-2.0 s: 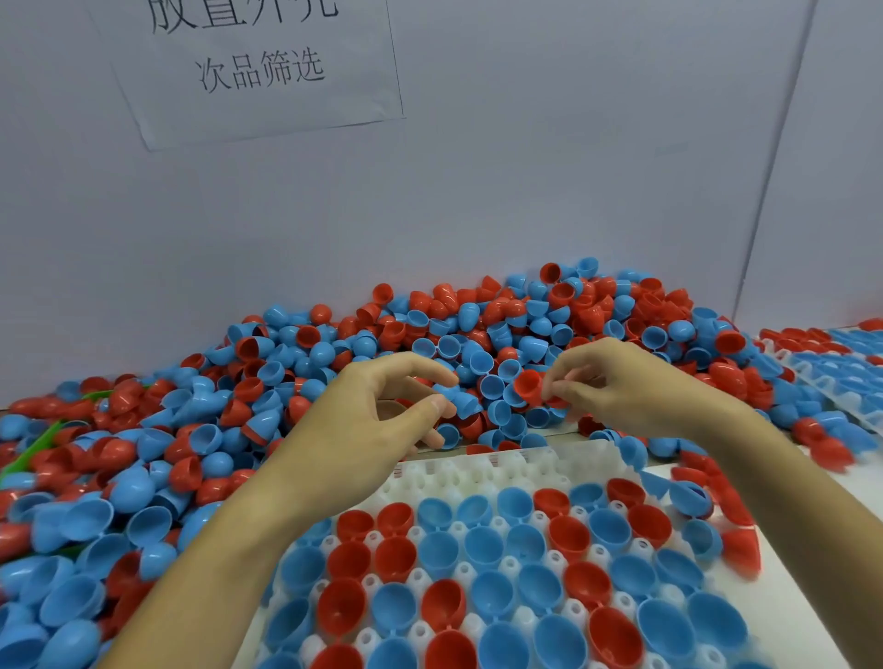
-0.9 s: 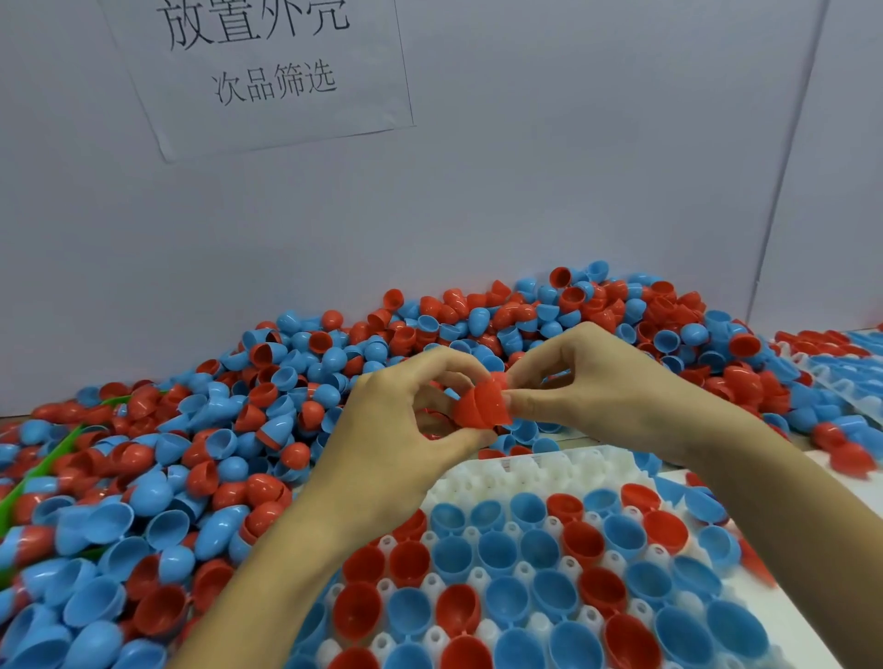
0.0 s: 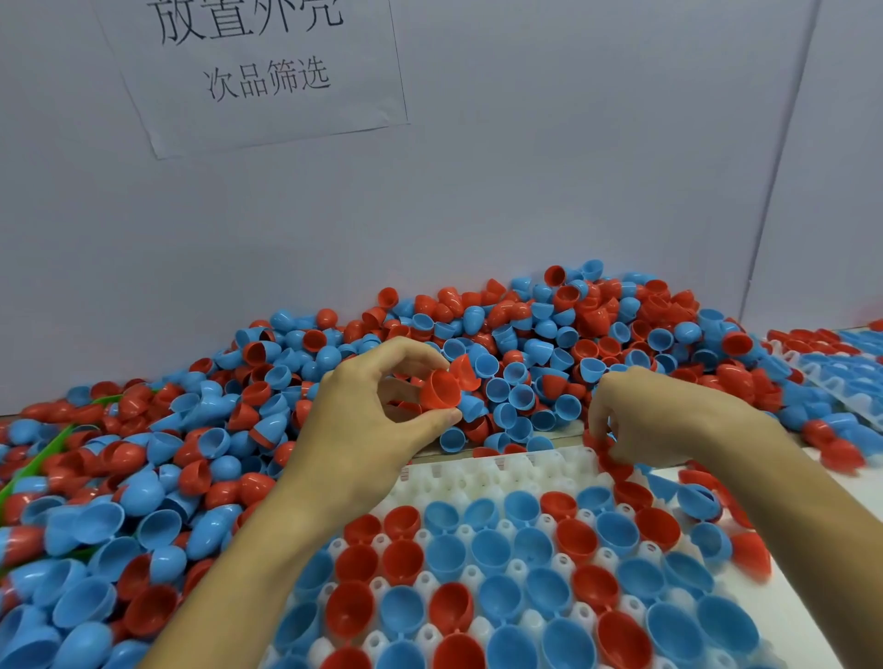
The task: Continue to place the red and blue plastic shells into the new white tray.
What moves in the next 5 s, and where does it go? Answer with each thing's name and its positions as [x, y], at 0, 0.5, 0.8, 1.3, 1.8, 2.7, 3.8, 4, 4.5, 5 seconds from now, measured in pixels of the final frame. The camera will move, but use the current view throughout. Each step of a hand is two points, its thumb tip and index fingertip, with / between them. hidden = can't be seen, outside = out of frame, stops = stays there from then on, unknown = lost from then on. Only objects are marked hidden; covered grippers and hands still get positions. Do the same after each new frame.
red hinged plastic shell: [451, 382] [452, 379] [458, 378] [472, 409] [81, 338] hidden hidden hidden hidden hidden
red hinged plastic shell: hidden hidden hidden hidden hidden [351, 349] [475, 406] [470, 405] [464, 395] [559, 402]
blue hinged plastic shell: hidden hidden hidden hidden hidden hidden [348, 414] [143, 374] hidden hidden
left hand: [463, 413]/[456, 369] [464, 411]/[451, 368] [472, 421]/[451, 379] [483, 448]/[466, 414] [246, 369]/[195, 387] [352, 342]/[347, 315] [358, 370]/[357, 393] [278, 337]/[277, 351] [470, 421]/[477, 395] [437, 392]/[442, 382]
right hand: [614, 443]/[586, 443] [591, 420]/[570, 408] [502, 364]/[492, 343] [478, 368]/[477, 383] [492, 360]/[469, 365] [468, 401]/[444, 396] [477, 409]/[469, 371] [469, 411]/[467, 375] [467, 395]/[453, 351] [550, 402]/[562, 409]

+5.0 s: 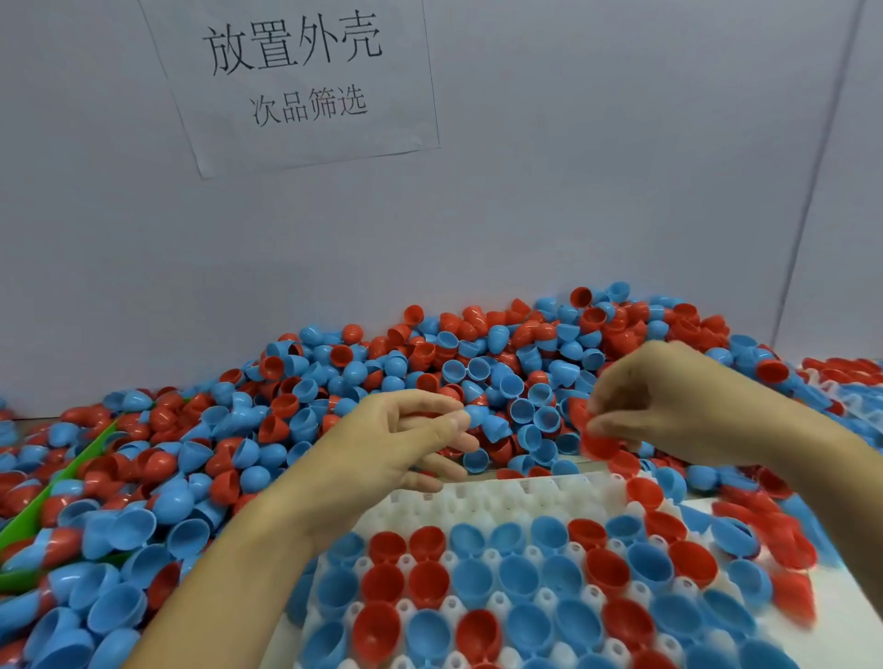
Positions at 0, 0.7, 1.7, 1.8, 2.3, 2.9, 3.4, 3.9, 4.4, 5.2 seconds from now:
red hinged plastic shell: [590, 428] [600, 486] stops
red hinged plastic shell: hidden hidden [454, 400] [470, 406] [510, 391] [551, 438] [570, 488] stops
left hand: [468, 413]/[472, 402] [397, 403]/[409, 402] [426, 389]/[455, 380] [435, 392]/[472, 391] [484, 396]/[505, 379] [464, 389]/[469, 363] [349, 401]/[361, 393] [358, 470]/[413, 460] [366, 461]/[402, 440] [470, 440]/[481, 385]
right hand: [579, 427]/[593, 435] [596, 487]/[577, 468] [563, 407]/[550, 415] [542, 412]/[521, 416] [520, 389]/[509, 391] [544, 427]/[545, 435] [559, 483]/[551, 482] [548, 440]/[543, 453] [541, 439]/[528, 440] [504, 424]/[470, 412]

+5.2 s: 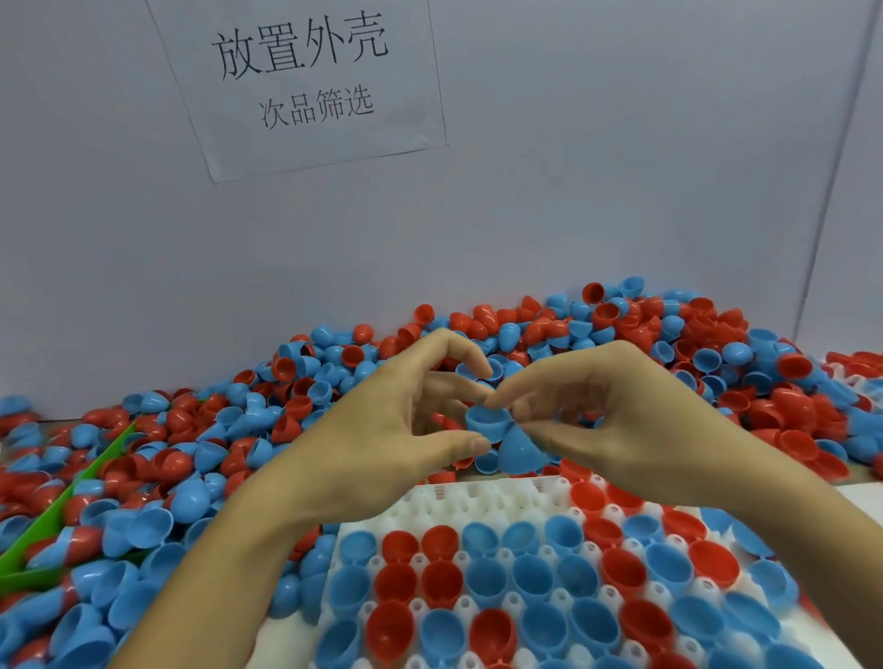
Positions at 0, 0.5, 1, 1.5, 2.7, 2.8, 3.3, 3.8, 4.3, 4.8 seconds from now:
blue hinged plastic shell: [505, 435] [552, 482] [545, 486] stops
red hinged plastic shell: hidden hidden hidden hidden [466, 439] [480, 448] [506, 445] [505, 493] stops
left hand: [482, 438]/[491, 382] [396, 383]/[406, 354] [371, 428]/[384, 414] [371, 432]/[387, 430] [483, 446]/[464, 396] [496, 458]/[485, 396] [454, 400]/[443, 353] [347, 388]/[347, 383] [322, 496]/[311, 478] unknown
right hand: [515, 422]/[481, 409] [544, 469]/[533, 467] [543, 491]/[541, 486] [551, 476]/[568, 484] [517, 407]/[490, 405] [513, 434]/[482, 422] [505, 441]/[501, 442] [522, 483]/[525, 473] [494, 448]/[491, 438] unknown

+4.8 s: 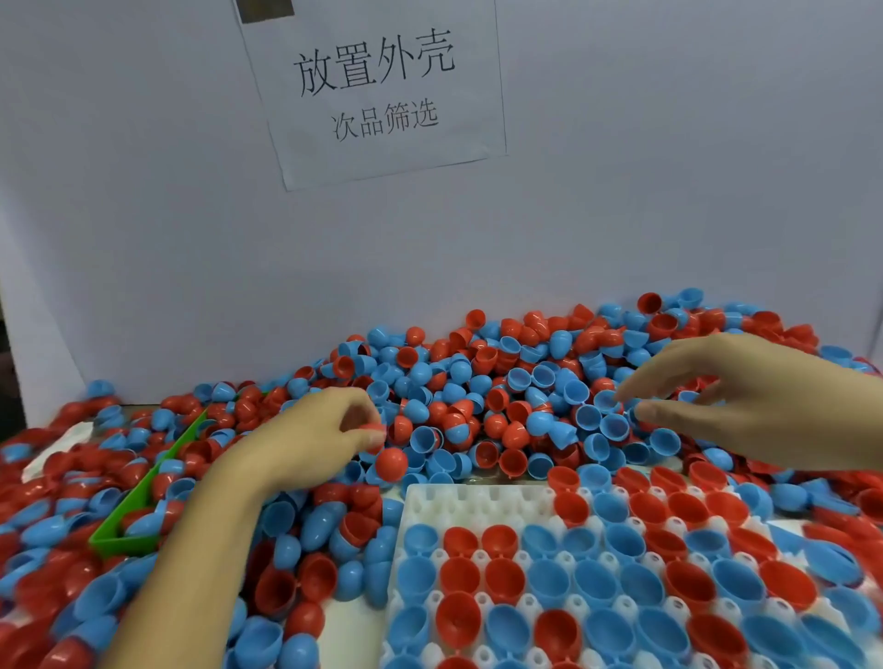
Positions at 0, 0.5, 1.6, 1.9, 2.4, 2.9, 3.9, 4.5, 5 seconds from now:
red hinged plastic shell: hidden hidden hidden [363, 507] [370, 505] [443, 390] hidden hidden hidden
red hinged plastic shell: hidden hidden hidden [342, 413] [342, 413] [343, 407] [346, 396] [152, 340] hidden

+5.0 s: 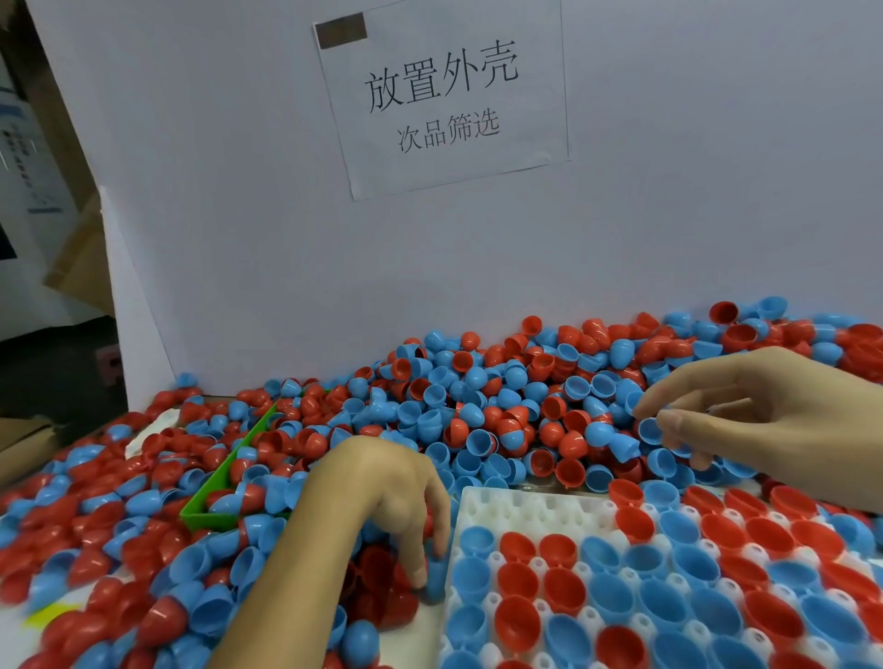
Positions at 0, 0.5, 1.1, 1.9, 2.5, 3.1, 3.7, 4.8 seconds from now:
red hinged plastic shell: [403, 590] [454, 497] [609, 416] hidden hidden hidden hidden hidden
blue hinged plastic shell: hidden hidden hidden hidden [444, 481] [535, 395] [633, 433] [585, 506]
left hand: [431, 574]/[445, 550] [463, 457]/[448, 466] [571, 434]/[604, 409] [436, 516]/[453, 494] [454, 462]/[456, 452] [535, 373]/[540, 423] [644, 404]/[637, 430] [438, 365]/[445, 387]
right hand: [665, 415]/[616, 396] [678, 420]/[617, 400] [657, 417]/[620, 415] [680, 418]/[619, 401] [666, 423]/[619, 407] [658, 420]/[613, 396] [644, 426]/[626, 420] [599, 500]/[615, 506]

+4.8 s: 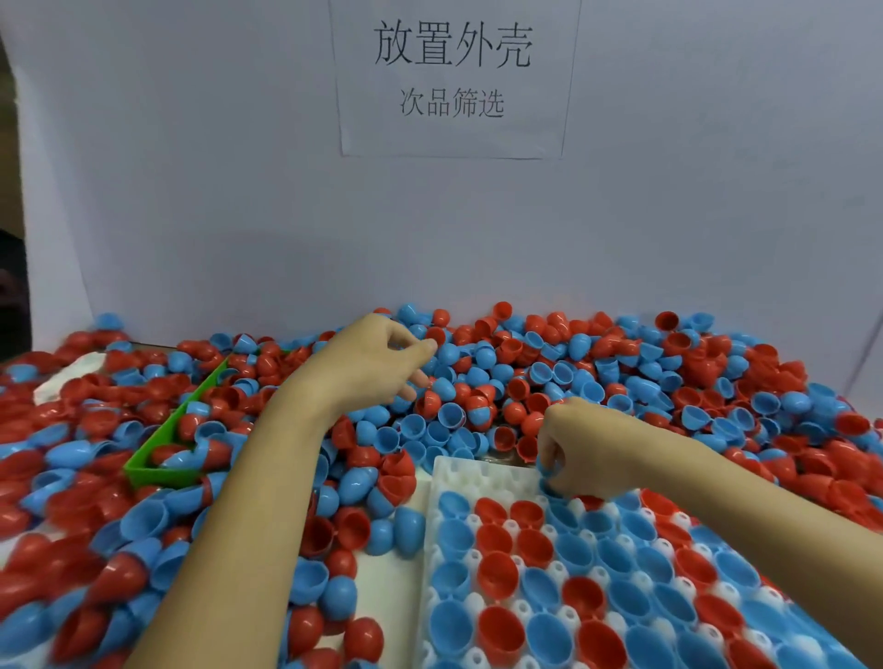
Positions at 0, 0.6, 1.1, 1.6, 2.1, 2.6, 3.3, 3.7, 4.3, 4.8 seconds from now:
blue hinged plastic shell: hidden hidden hidden [467, 410] [605, 395] [649, 408] [674, 386] [644, 362] [587, 361] [521, 480]
blue hinged plastic shell: hidden hidden hidden [449, 391] [569, 401] [575, 377] [574, 412] [555, 387] [528, 377] [447, 323]
left hand: [435, 337]/[437, 358] [404, 374]/[392, 399] [403, 432]/[413, 402] [454, 402]/[445, 385] [584, 384]/[584, 368] [585, 363]/[584, 348] [624, 399]/[641, 391] [600, 378]/[611, 367] [571, 363]/[581, 364] [477, 313]/[484, 333]
right hand: [559, 474]/[573, 479] [551, 467]/[554, 471] [633, 392]/[619, 397] [721, 343]/[690, 337] [682, 389]/[633, 363] [638, 400]/[626, 374] [680, 375]/[637, 338] [647, 378]/[623, 360] [577, 360]/[581, 356] [525, 456]/[514, 466]

